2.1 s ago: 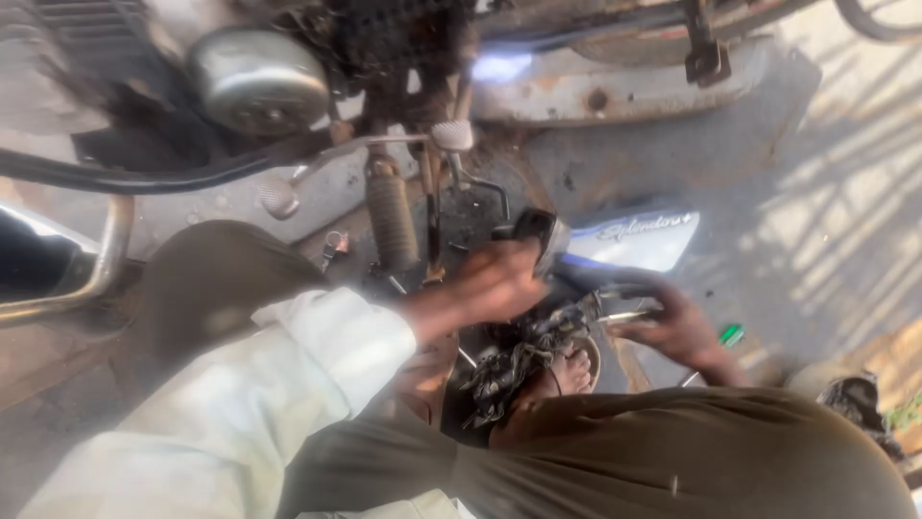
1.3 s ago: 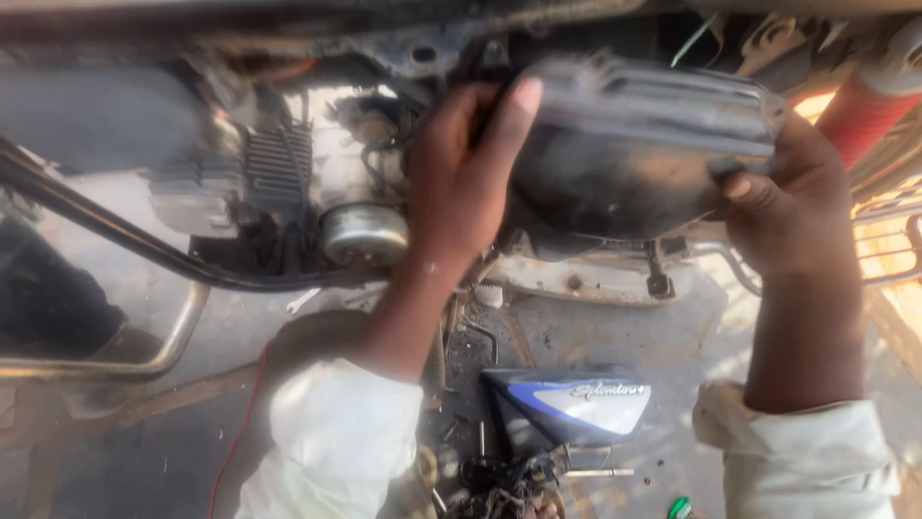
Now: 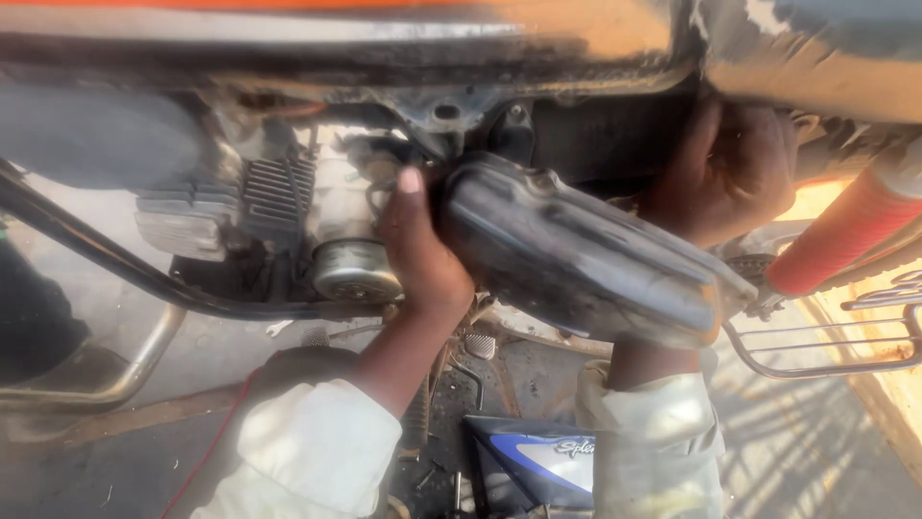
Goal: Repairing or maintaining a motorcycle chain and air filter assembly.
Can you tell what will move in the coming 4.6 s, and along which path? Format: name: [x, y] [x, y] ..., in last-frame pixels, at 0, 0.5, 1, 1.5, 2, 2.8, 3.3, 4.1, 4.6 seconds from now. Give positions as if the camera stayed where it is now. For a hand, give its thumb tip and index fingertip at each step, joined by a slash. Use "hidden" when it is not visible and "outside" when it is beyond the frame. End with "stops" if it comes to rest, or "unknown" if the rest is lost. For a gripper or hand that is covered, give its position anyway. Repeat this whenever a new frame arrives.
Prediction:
black air filter cover: [583, 252] [566, 258] [582, 269] [580, 212] [646, 190] [648, 167] [648, 159] [631, 146] [629, 143]
thin green wire: [725, 154] [753, 166] hidden hidden hidden hidden hidden hidden hidden
left hand: [404, 179]/[447, 191] [399, 175]/[436, 174] [412, 182]/[450, 180] [384, 156]/[430, 149] [467, 189]/[480, 185] [484, 185]/[475, 175] [560, 207]/[492, 153] [547, 185]/[377, 106] [550, 201]/[381, 110]
right hand: [715, 96]/[713, 107] [737, 124]/[737, 149] [717, 121]/[735, 86] [756, 221]/[776, 170] [711, 233]/[748, 152] [702, 212]/[805, 139] [704, 200]/[807, 145] [578, 228]/[801, 150] [728, 162]/[829, 131]

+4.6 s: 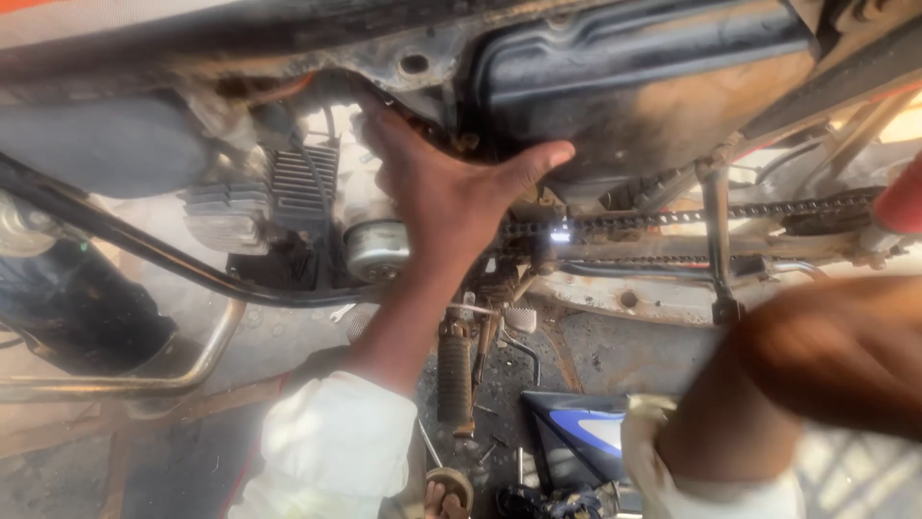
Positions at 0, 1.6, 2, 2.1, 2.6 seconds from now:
black air filter cover: [637, 89] hidden hidden hidden [638, 60]

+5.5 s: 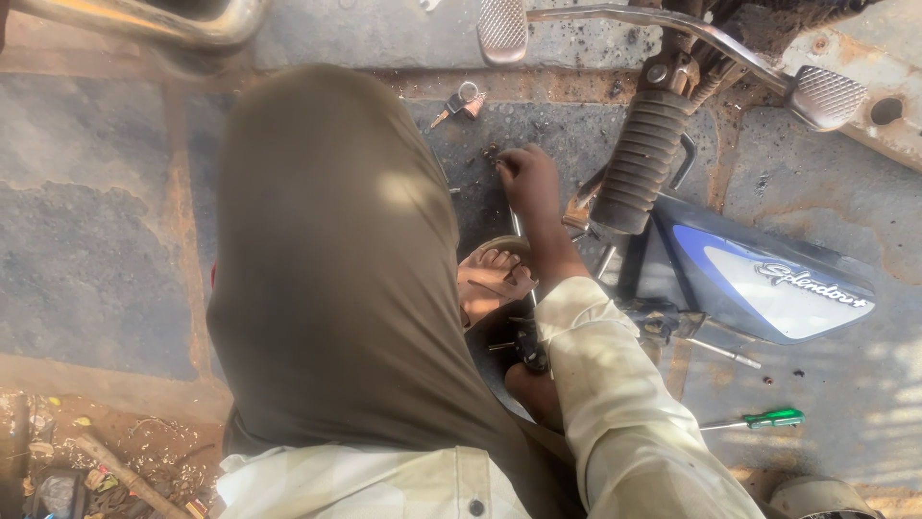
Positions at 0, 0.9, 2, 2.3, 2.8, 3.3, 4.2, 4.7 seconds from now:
right hand: [500, 165]/[503, 156] [512, 247]/[501, 239] outside outside outside outside outside outside

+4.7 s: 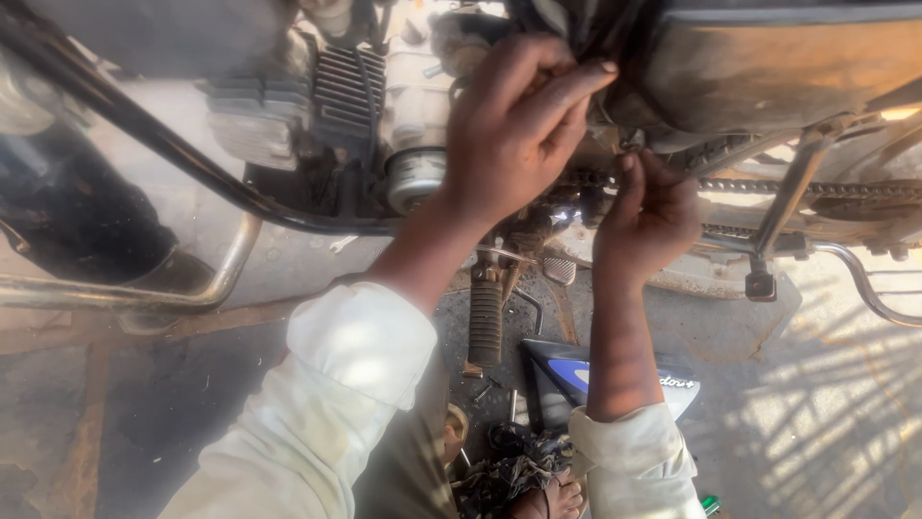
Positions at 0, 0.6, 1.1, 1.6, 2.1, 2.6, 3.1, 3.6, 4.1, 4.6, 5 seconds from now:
small metal bolt: [634, 141] [621, 138] [610, 145] [619, 140] [625, 140] [625, 136] [627, 135] [626, 135] hidden hidden hidden
left hand: [590, 84]/[601, 63] [592, 86]/[559, 74] [583, 92]/[559, 61] [586, 97]/[573, 65] [587, 97]/[563, 84] [592, 93]/[567, 71] [599, 90]/[577, 61] [593, 83]/[578, 59] unknown
right hand: [629, 154]/[636, 155] [617, 145]/[618, 156] [608, 147]/[611, 168] [609, 161]/[604, 178] [618, 151]/[619, 177] [615, 161]/[611, 184] [618, 154]/[612, 173] [615, 148]/[613, 177] [645, 184]/[638, 199] [673, 243]/[649, 269] [600, 341]/[603, 345]

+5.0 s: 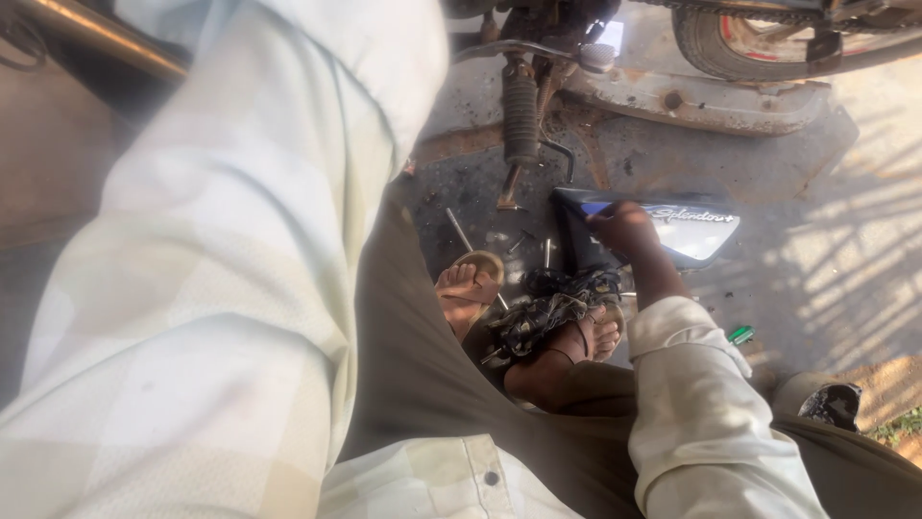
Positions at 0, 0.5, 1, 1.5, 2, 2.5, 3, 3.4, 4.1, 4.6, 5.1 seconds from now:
right hand: [592, 211]/[596, 217] [478, 420]/[478, 421] [449, 500]/[446, 502] [461, 383]/[458, 384] [418, 238]/[413, 228] [425, 228]/[421, 223] [423, 232]/[422, 230] [410, 243]/[408, 237] [406, 253]/[401, 252] [379, 229]/[361, 213] [549, 37]/[543, 6]

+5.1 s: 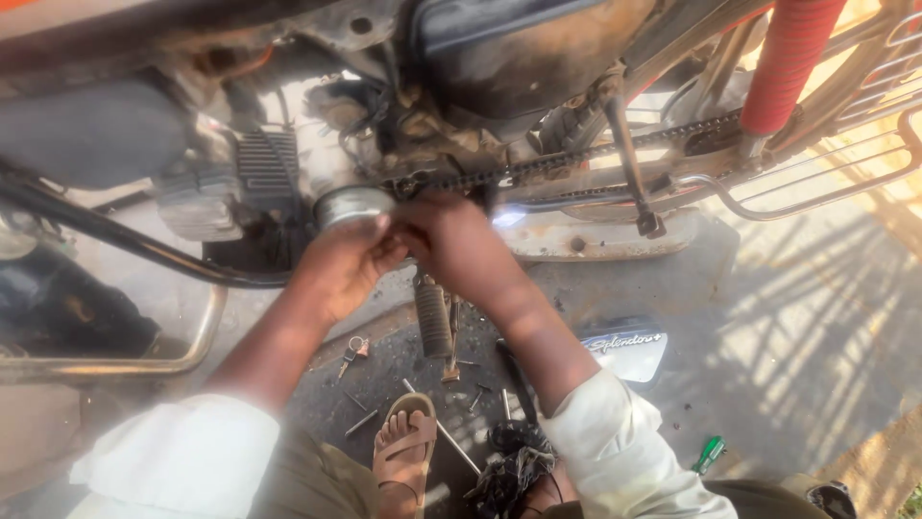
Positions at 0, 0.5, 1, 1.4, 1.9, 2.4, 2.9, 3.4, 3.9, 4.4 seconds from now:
left hand: [385, 219]/[392, 219] [410, 217]/[418, 211] [433, 179]/[442, 185] [431, 192]/[442, 196] [446, 203]/[454, 211] [448, 209]/[458, 217] [452, 210]/[460, 221] [453, 216]/[462, 226] [446, 210]/[454, 218] [423, 202]/[429, 212]
right hand: [403, 236]/[392, 217] [433, 217]/[418, 198] [535, 89]/[535, 61] outside outside outside outside outside [449, 45]/[450, 32] [440, 222]/[437, 199]

